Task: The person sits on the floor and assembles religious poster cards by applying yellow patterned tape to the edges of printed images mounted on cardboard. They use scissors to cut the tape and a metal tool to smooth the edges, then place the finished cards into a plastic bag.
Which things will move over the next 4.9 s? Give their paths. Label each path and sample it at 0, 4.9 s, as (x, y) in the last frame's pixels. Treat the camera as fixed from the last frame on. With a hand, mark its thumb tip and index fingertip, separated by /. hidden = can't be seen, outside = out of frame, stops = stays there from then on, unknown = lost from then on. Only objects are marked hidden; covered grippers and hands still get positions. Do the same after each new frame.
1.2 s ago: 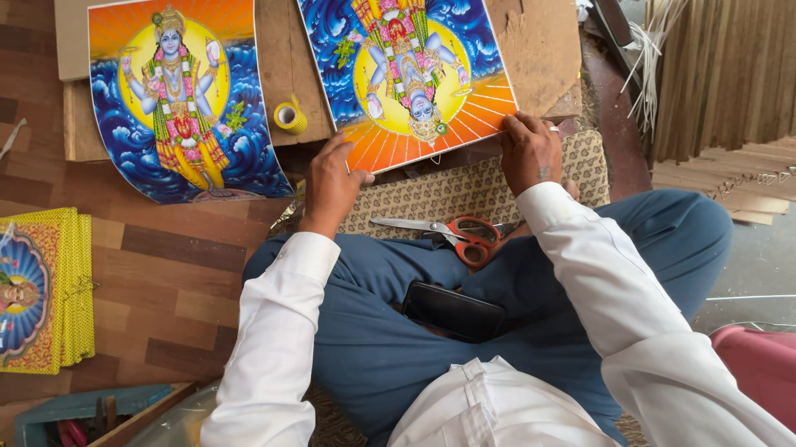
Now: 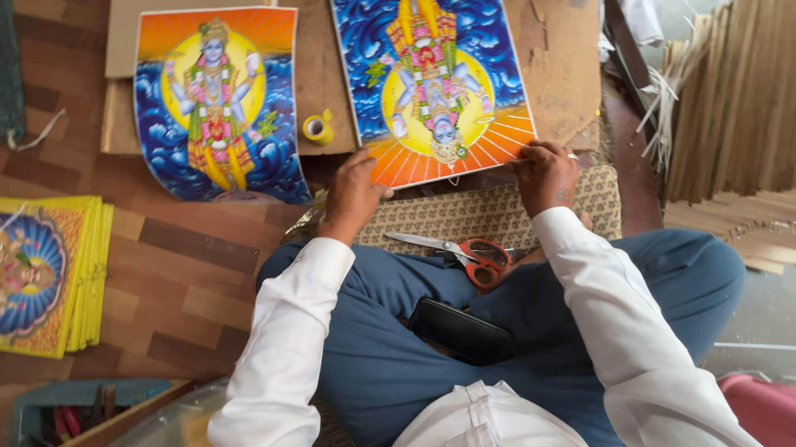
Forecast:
left hand: (389, 190)/(373, 159) outside

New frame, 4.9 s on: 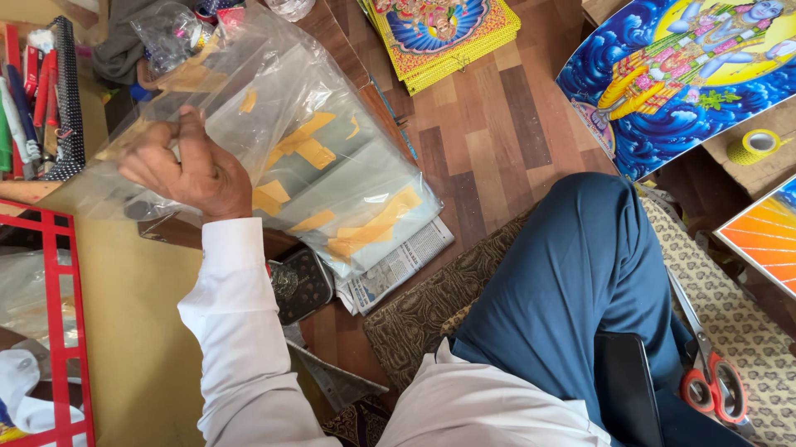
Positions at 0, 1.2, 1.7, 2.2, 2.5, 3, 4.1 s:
clear plastic sleeve: (193, 118) (224, 38) (424, 127) (476, 150) stops
left hand: (184, 107)/(189, 108) (717, 294)/(714, 297) outside unknown

